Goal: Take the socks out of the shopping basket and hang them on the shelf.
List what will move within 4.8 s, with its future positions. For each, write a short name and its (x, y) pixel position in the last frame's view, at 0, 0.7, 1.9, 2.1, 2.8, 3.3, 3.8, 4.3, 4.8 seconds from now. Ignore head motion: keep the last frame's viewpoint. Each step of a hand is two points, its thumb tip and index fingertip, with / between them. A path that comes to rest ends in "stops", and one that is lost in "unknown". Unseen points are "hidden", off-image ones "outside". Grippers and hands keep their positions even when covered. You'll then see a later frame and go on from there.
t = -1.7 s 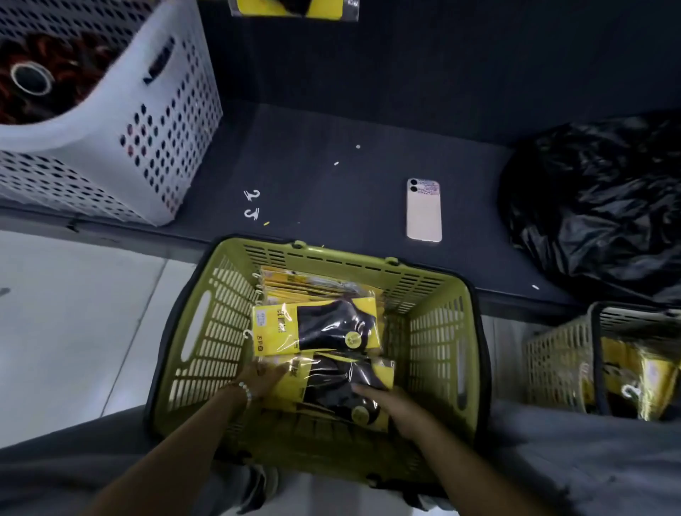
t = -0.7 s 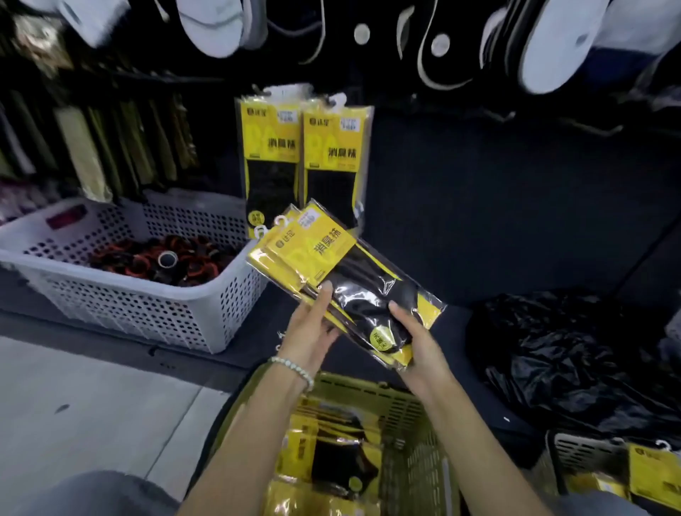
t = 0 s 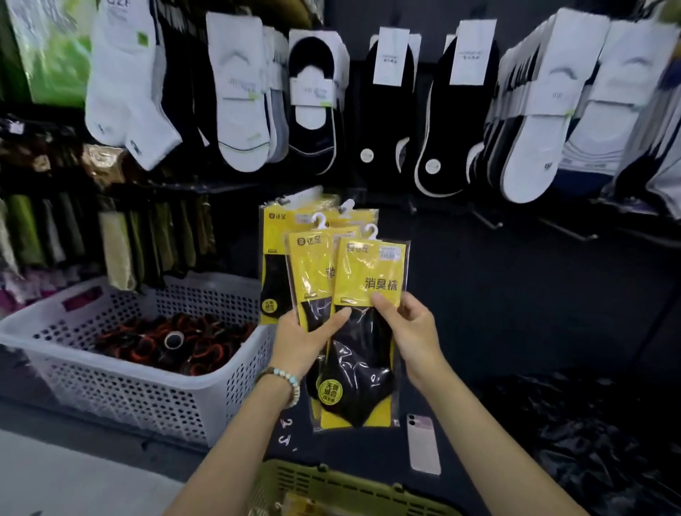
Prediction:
yellow pack of plain black socks: (362, 333) (343, 278) hidden hidden hidden hidden hidden hidden hidden
yellow pack of black socks with white lettering: (311, 293) (252, 270) (355, 296) (350, 285) hidden hidden hidden hidden hidden
yellow pack of white socks with green lettering: hidden hidden (267, 282) (263, 281) (323, 309) (348, 296) (342, 279) (338, 264) (338, 264)
left hand: (347, 307)/(336, 306) (236, 240)/(219, 273) (244, 243)/(233, 276) (236, 239)/(228, 272) (311, 265)/(316, 282) (323, 257)/(315, 238) (316, 300)/(302, 280) outside outside
right hand: (372, 296)/(371, 293) (355, 253)/(354, 259) (369, 254)/(364, 252) (356, 249)/(353, 244) (354, 254)/(339, 264) (363, 240)/(360, 258) (361, 300)/(369, 297) outside outside

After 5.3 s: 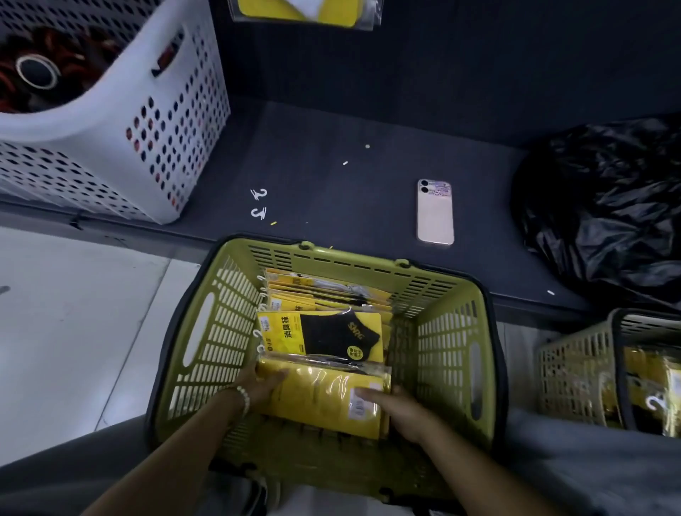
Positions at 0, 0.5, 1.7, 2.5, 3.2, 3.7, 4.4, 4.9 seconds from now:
yellow pack of black socks with red lettering: (322, 396) (369, 321) hidden hidden hidden hidden hidden hidden
yellow pack of plain white socks: hidden hidden (231, 211) outside hidden hidden outside outside
left hand: (290, 370)/(264, 352) (293, 282)/(260, 265) outside/(249, 59) unknown
right hand: (351, 386)/(372, 382) (428, 307)/(411, 303) (505, 17)/outside outside unknown

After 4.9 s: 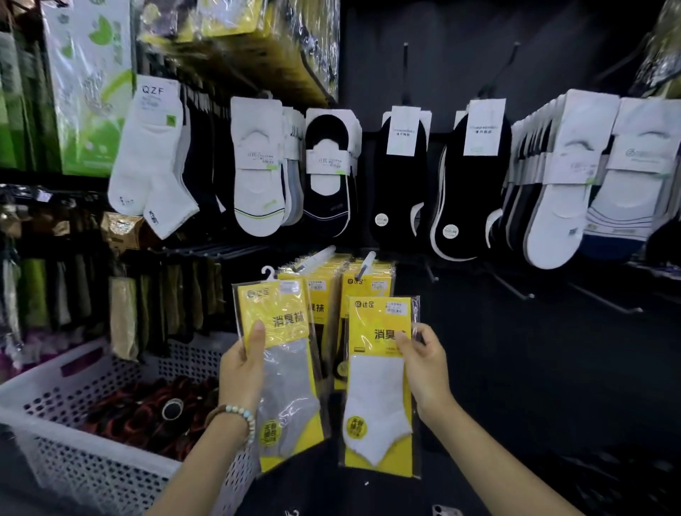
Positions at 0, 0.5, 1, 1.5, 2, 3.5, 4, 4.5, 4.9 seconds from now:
yellow pack of plain white socks: (380, 385) (366, 339) (371, 330) hidden hidden hidden hidden hidden hidden
yellow pack of plain grey socks: (282, 372) (274, 365) (316, 387) (377, 373) (364, 338) hidden (358, 329) stops
left hand: (261, 318)/(247, 359) (251, 311)/(240, 348) (303, 326)/(306, 352) (349, 333)/(341, 316) (347, 321)/(333, 305) outside outside (342, 466)/(339, 456) (350, 421)/(342, 397)
right hand: (396, 330)/(394, 329) (379, 306)/(385, 312) (362, 323)/(356, 328) (396, 315)/(393, 316) (381, 310)/(383, 314) outside outside (436, 499)/(430, 480) (386, 406)/(391, 381)

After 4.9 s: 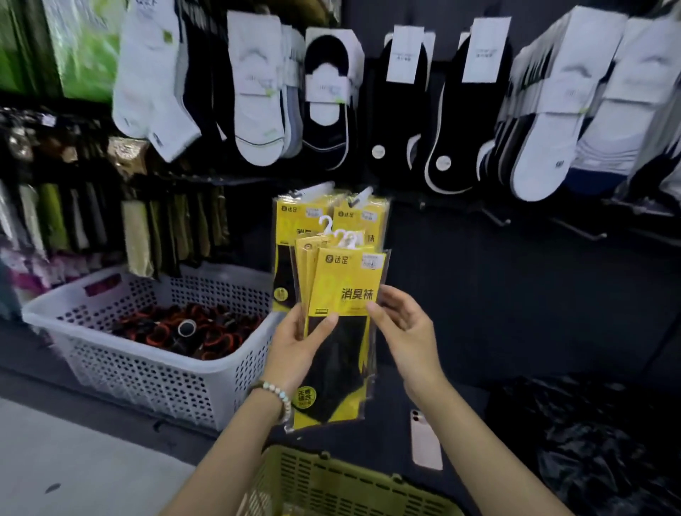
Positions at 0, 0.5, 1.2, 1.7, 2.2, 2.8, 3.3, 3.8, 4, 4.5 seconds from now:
yellow pack of plain black socks: (338, 338) (314, 302) (339, 249) (342, 194) (342, 194) hidden hidden hidden hidden hidden
yellow pack of black socks with small emblem: hidden (281, 320) (264, 283) (304, 302) (358, 302) (351, 267) (351, 267) hidden hidden hidden
yellow pack of black socks with white lettering: hidden hidden hidden hidden (273, 282) (286, 285) (340, 297) (350, 283) (351, 275) (350, 260)
left hand: (336, 314)/(331, 298) (274, 269)/(270, 303) (242, 233)/(232, 266) (292, 250)/(304, 260) (250, 239)/(252, 263) (267, 241)/(275, 248) (326, 256)/(332, 253) (330, 242)/(323, 229) (330, 246)/(324, 231) (315, 379)/(311, 365)
right hand: (367, 304)/(374, 287) (357, 278)/(360, 280) (369, 239)/(375, 242) (319, 251)/(330, 245) (386, 252)/(384, 255) (380, 254)/(381, 254) (356, 259)/(358, 251) (365, 241)/(367, 236) (364, 249)/(369, 249) (382, 387)/(384, 389)

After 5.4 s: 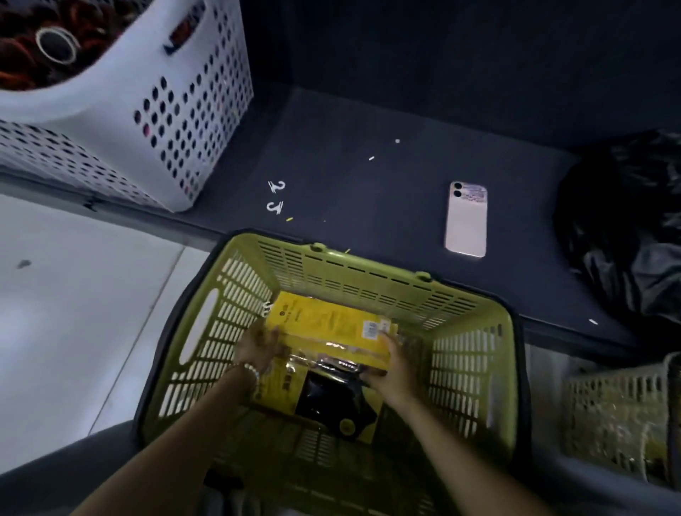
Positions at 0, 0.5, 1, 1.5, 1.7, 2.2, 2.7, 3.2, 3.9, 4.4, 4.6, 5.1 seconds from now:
yellow pack of black socks with blue logo: hidden (328, 385) (332, 394) (428, 278) hidden hidden hidden hidden hidden hidden hidden hidden
left hand: (279, 324)/(272, 320) (277, 351)/(267, 339) (297, 353)/(280, 339) (312, 212)/(248, 209) (376, 52)/(377, 75) unknown
right hand: (359, 374)/(373, 334) (373, 381)/(384, 382) (364, 383)/(371, 386) (501, 292)/(457, 261) (668, 217)/(562, 169) unknown

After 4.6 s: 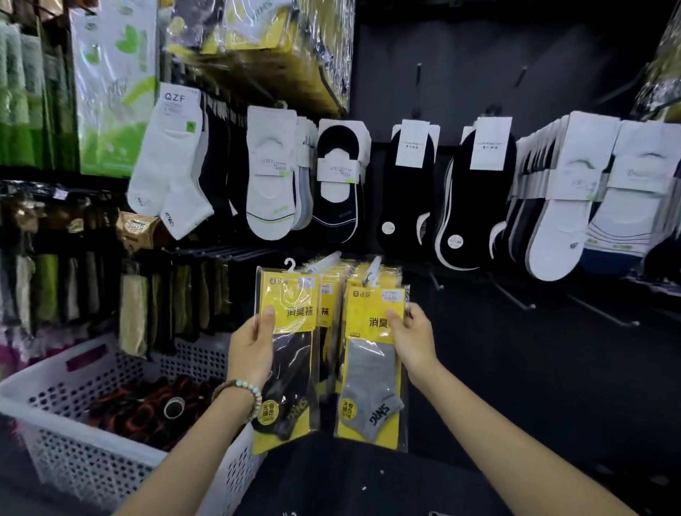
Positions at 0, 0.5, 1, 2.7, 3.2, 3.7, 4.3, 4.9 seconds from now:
yellow pack of grey socks with black lettering: (372, 367) (368, 342) (385, 309) hidden hidden hidden hidden hidden
yellow pack of black socks with yellow lettering: (286, 360) (289, 362) (335, 384) (359, 343) stops
left hand: (272, 306)/(264, 338) (271, 307)/(271, 337) (324, 325)/(330, 330) (350, 483)/(343, 456) outside outside outside outside
right hand: (390, 310)/(388, 311) (386, 313)/(394, 321) (369, 322)/(364, 322) (398, 501)/(404, 491) unknown

